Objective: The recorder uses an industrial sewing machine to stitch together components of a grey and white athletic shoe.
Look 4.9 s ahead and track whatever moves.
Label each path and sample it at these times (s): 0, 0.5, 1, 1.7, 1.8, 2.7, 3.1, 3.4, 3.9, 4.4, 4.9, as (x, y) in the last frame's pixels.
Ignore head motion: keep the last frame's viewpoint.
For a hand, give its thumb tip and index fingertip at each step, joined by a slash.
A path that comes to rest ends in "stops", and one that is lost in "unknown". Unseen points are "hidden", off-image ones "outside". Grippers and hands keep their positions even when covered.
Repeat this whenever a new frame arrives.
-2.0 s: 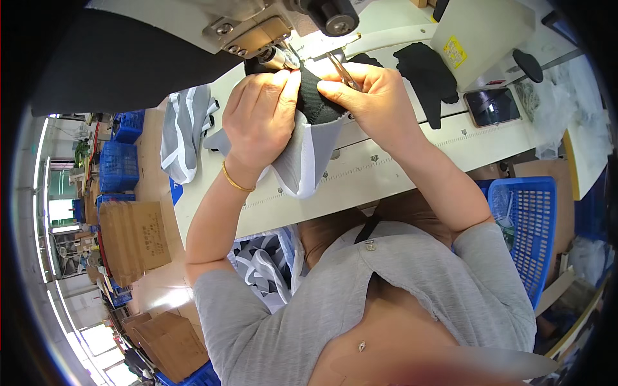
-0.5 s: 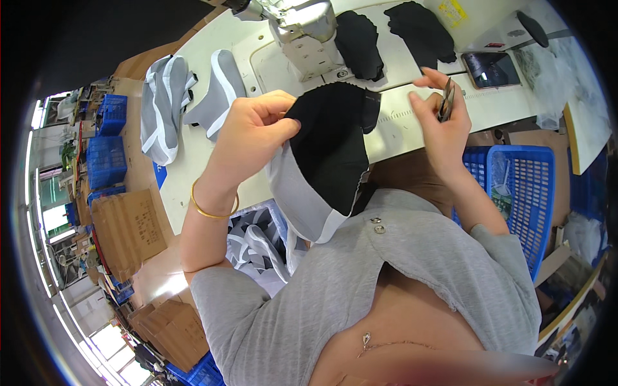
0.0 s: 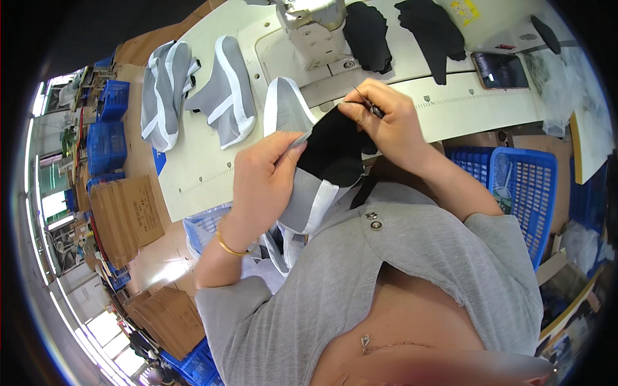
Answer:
grey and white shoe upper with black lining: (309, 174) (323, 145) (317, 153) (314, 181) (315, 181) (320, 170) (320, 171) (319, 172) (315, 168) (233, 80) (233, 45)
metal thread snips: (370, 104) (377, 18) (387, 9) (332, 104) (331, 104) (359, 86) (358, 83) (360, 81) (355, 83) (346, 49) (352, 30)
black fabric lining piece: (368, 37) (368, 37) (366, 36) (334, 146) (335, 146) (343, 134) (341, 133) (341, 134) (333, 130) (283, 64) (288, 32)
left hand: (297, 151)/(303, 139) (305, 100)/(308, 116) (294, 108)/(297, 114) (280, 116)/(305, 120) (282, 117)/(307, 120) (296, 122)/(301, 123) (293, 127)/(298, 122) (293, 129)/(299, 123) (289, 126)/(293, 120) (266, 30)/(259, 24) outside
right hand: (341, 110)/(350, 103) (373, 18)/(376, 8) (379, 20)/(383, 11) (323, 120)/(325, 104) (323, 120)/(325, 103) (342, 102)/(344, 98) (340, 97)/(345, 94) (343, 97)/(346, 94) (343, 94)/(341, 89) (316, 60)/(315, 66) (318, 33)/(316, 38)

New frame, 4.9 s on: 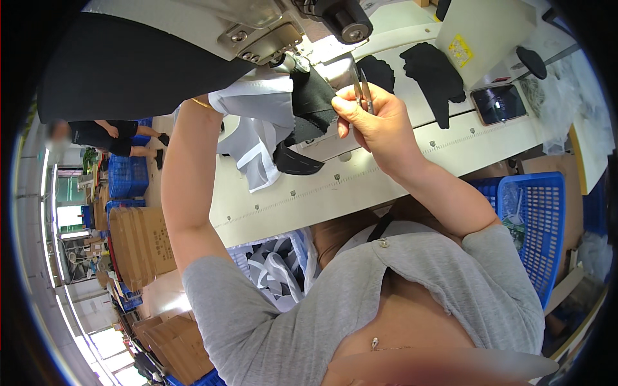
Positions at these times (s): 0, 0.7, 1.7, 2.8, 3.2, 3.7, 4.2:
grey and white shoe upper with black lining: (266, 106) (260, 104) (266, 88) (269, 85) (261, 77) (260, 78) (277, 92)
metal thread snips: (363, 94) (347, 96) (358, 124) (344, 112) (338, 98) (334, 99) (293, 141)
black fabric lining piece: (312, 101) (294, 96) (293, 86) (293, 81) hidden hidden hidden
left hand: (228, 44)/(260, 46) (158, 86)/(142, 77) (312, 132)/(320, 108) (302, 120)/(314, 95) (300, 109)/(307, 83) (298, 108)/(302, 84) (225, 39)/(222, 33)
right hand: (336, 98)/(334, 102) (324, 103)/(326, 104) (338, 132)/(320, 110) (327, 124)/(306, 105) (323, 110)/(302, 96) (318, 113)/(300, 107) (303, 138)/(280, 118)

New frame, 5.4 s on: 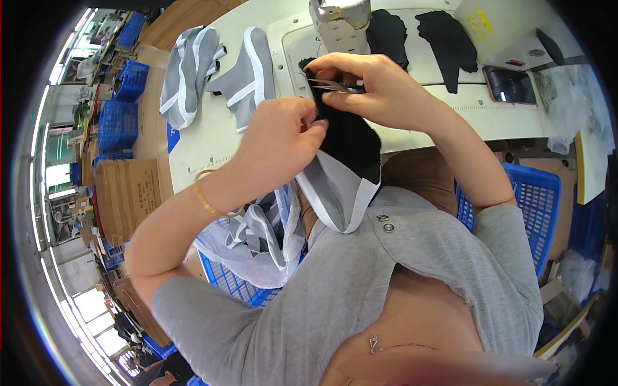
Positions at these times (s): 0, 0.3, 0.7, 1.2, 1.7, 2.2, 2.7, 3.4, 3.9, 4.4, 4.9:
grey and white shoe upper with black lining: (336, 174) (367, 138) (378, 160) (368, 166) (366, 147) (369, 153) (368, 152) (358, 148) (324, 111) (313, 89) (313, 84)
metal thread snips: (338, 87) (380, 76) (372, 93) (388, 119) (392, 97) (390, 126) (374, 117) (385, 113) (380, 46) (385, 21) (377, 28)
black fabric lining piece: (348, 130) (375, 103) (378, 124) (370, 100) (360, 76) (358, 83) (358, 89) (368, 79) hidden hidden hidden
left hand: (325, 123)/(305, 130) (347, 95)/(338, 53) (348, 130)/(337, 121) (328, 119)/(338, 107) (332, 110)/(336, 102) (330, 108)/(330, 113) (332, 123)/(327, 117) (323, 98)/(323, 93) (300, 23)/(302, 18) (300, 6)/outside (292, 16)/(287, 17)
right hand: (328, 97)/(317, 76) (365, 96)/(370, 89) (365, 109)/(353, 97) (386, 123)/(366, 103) (365, 113)/(358, 102) (368, 123)/(355, 118) (356, 122)/(356, 115) (359, 116)/(366, 107) (342, 53)/(345, 58) (344, 26)/(346, 33) (340, 32)/(342, 37)

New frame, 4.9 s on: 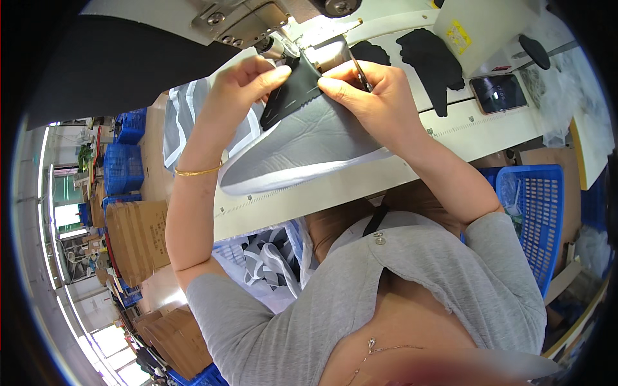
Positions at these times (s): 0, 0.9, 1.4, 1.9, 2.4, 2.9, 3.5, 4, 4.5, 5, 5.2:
grey and white shoe upper with black lining: (307, 140) (311, 125) (322, 130) (329, 129) (327, 123) (327, 121) (327, 115) (328, 112) (305, 122) (317, 193) (328, 188)
metal thread snips: (360, 74) (374, 84) (370, 81) (370, 85) (358, 70) (369, 66) (366, 58) (367, 59) (365, 72) (387, 154) (378, 168)
left hand: (276, 70)/(272, 70) (270, 102)/(261, 93) (308, 95)/(308, 76) (305, 96)/(309, 81) (298, 85)/(301, 70) (301, 83)/(304, 72) (300, 90)/(300, 68) (315, 96)/(299, 77) (258, 117)/(259, 101) (306, 180)/(316, 178) (339, 171)/(317, 139)
right hand: (325, 85)/(328, 88) (339, 92)/(338, 94) (340, 92)/(338, 93) (336, 93)/(336, 97) (326, 80)/(328, 86) (332, 80)/(331, 81) (333, 71)/(336, 77) (335, 71)/(336, 75) (335, 90)/(331, 86) (374, 179)/(369, 168) (369, 176)/(366, 164)

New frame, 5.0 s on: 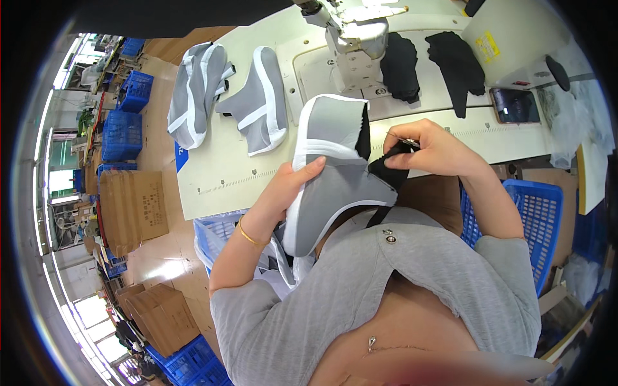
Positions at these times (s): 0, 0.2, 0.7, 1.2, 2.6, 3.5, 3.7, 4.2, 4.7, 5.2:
grey and white shoe upper with black lining: (330, 174) (345, 169) (344, 182) (332, 185) (335, 184) (327, 169) (284, 126) (271, 93) (305, 55) (256, 55)
metal thread snips: (408, 143) (398, 155) (402, 126) (401, 164) (392, 152) (406, 135) (392, 96) (400, 54) (421, 60) (391, 60)
left hand: (321, 158)/(328, 159) (359, 153)/(343, 115) (371, 147)/(375, 140) (359, 146)/(360, 148) (364, 155)/(357, 147) (339, 125)/(341, 116) (325, 69)/(322, 45) (318, 32)/(326, 32) (284, 99)/(279, 74) (342, 85)/(331, 47)
right hand: (391, 166)/(388, 154) (388, 162)/(386, 150) (377, 145)/(386, 149) (400, 161)/(380, 157) (392, 150)/(385, 139) (392, 135)/(382, 123) (365, 101)/(363, 99) (367, 58)/(360, 65) (393, 56)/(384, 62) (357, 62)/(349, 71)

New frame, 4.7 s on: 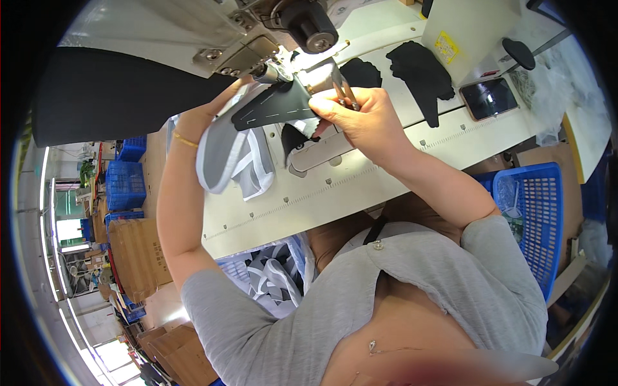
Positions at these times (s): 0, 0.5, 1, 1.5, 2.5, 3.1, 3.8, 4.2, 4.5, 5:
grey and white shoe upper with black lining: (241, 130) (193, 161) (192, 145) (189, 136) (203, 120) (198, 132) (189, 131) (284, 254) (324, 237) (338, 233)
metal thread snips: (346, 95) (311, 113) (303, 106) (291, 118) (288, 121) (290, 124) (333, 128) (307, 227) (325, 177) (324, 181)
black fabric lining piece: hidden hidden hidden hidden hidden hidden hidden hidden (349, 207) (369, 204)
left hand: (241, 173)/(230, 148) (270, 164)/(248, 133) (268, 143)/(259, 127) (247, 131)/(242, 120) (258, 141)/(258, 115) (255, 140)/(259, 113) (242, 118)/(234, 104) (224, 232)/(230, 225) (285, 181)/(296, 193) (301, 177)/(313, 185)
right hand: (316, 105)/(311, 112) (280, 131)/(278, 140) (275, 123)/(273, 137) (265, 133)/(259, 145) (272, 145)/(260, 149) (273, 144)/(259, 148) (306, 135)/(290, 127) (287, 231)/(269, 206) (320, 189)/(323, 174) (332, 188)/(327, 169)

